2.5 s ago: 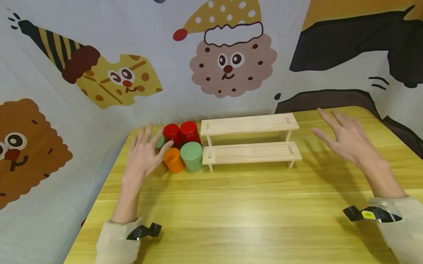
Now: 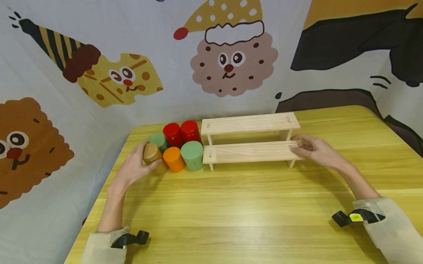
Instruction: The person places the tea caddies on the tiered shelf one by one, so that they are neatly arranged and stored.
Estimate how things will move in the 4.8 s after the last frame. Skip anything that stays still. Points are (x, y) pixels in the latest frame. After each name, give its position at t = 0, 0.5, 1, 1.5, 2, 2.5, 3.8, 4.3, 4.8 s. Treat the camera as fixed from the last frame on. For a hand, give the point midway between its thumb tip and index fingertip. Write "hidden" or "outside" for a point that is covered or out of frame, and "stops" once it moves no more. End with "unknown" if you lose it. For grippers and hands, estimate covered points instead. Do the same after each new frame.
gold tea caddy: (155, 159) (155, 159) (153, 155) (150, 150) (150, 144) (161, 143) (198, 139) (211, 134) (227, 133)
left hand: (154, 151) (154, 150) (152, 147) (150, 143) (149, 138) (161, 135) (201, 130) (214, 125) (231, 123)

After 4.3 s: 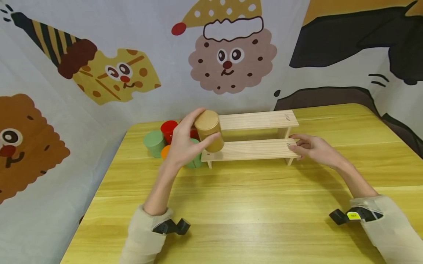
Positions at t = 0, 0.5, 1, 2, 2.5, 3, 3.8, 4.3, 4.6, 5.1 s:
gold tea caddy: (210, 131) (226, 130) (242, 132) (269, 133) (277, 134) (280, 134) stops
left hand: (213, 122) (230, 121) (249, 122) (276, 123) (285, 123) (288, 123) (289, 123) (288, 121) (285, 122) (276, 124)

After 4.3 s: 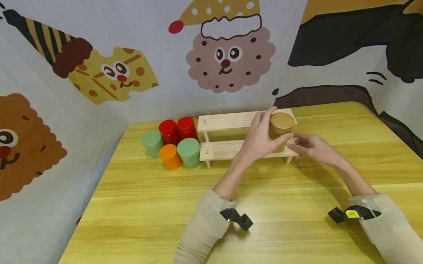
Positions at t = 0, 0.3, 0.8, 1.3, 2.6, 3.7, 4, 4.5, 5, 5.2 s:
left hand: (286, 120) (284, 121) (274, 123) (261, 126) (225, 134) (195, 136) (190, 137) (181, 141) (172, 147) (172, 149)

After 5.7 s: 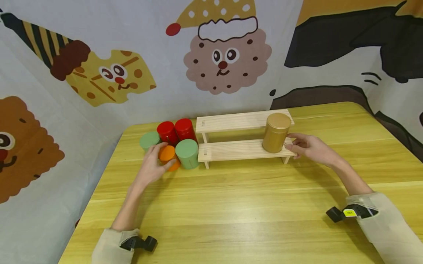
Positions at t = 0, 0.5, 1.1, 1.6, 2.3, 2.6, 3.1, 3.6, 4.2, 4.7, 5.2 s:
orange tea caddy: (169, 158) (166, 155) (164, 150) (162, 145) (175, 141) (183, 141) (198, 139) (215, 137) (233, 137) (244, 138) (251, 139)
left hand: (171, 153) (169, 149) (167, 144) (166, 140) (180, 138) (189, 137) (205, 135) (222, 133) (240, 132) (252, 132) (258, 132)

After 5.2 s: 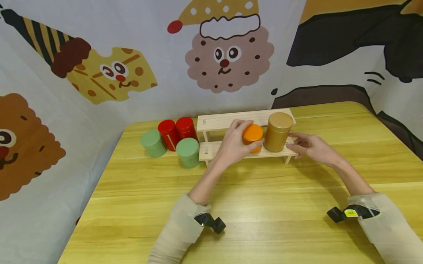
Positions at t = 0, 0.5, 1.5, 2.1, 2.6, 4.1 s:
left hand: (259, 131) (260, 132) (259, 129) (248, 127) (234, 130) (195, 141)

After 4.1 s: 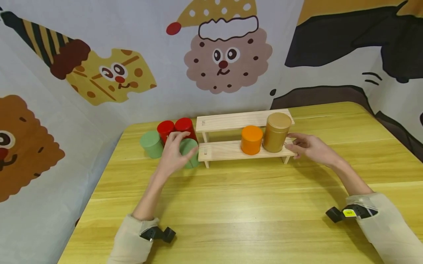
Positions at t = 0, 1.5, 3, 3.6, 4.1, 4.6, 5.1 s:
green tea caddy: (189, 153) (188, 152) (196, 144) (210, 141) (222, 140) (227, 141) (228, 142)
left hand: (195, 142) (191, 146) (199, 137) (213, 133) (226, 131) (232, 133) (233, 134)

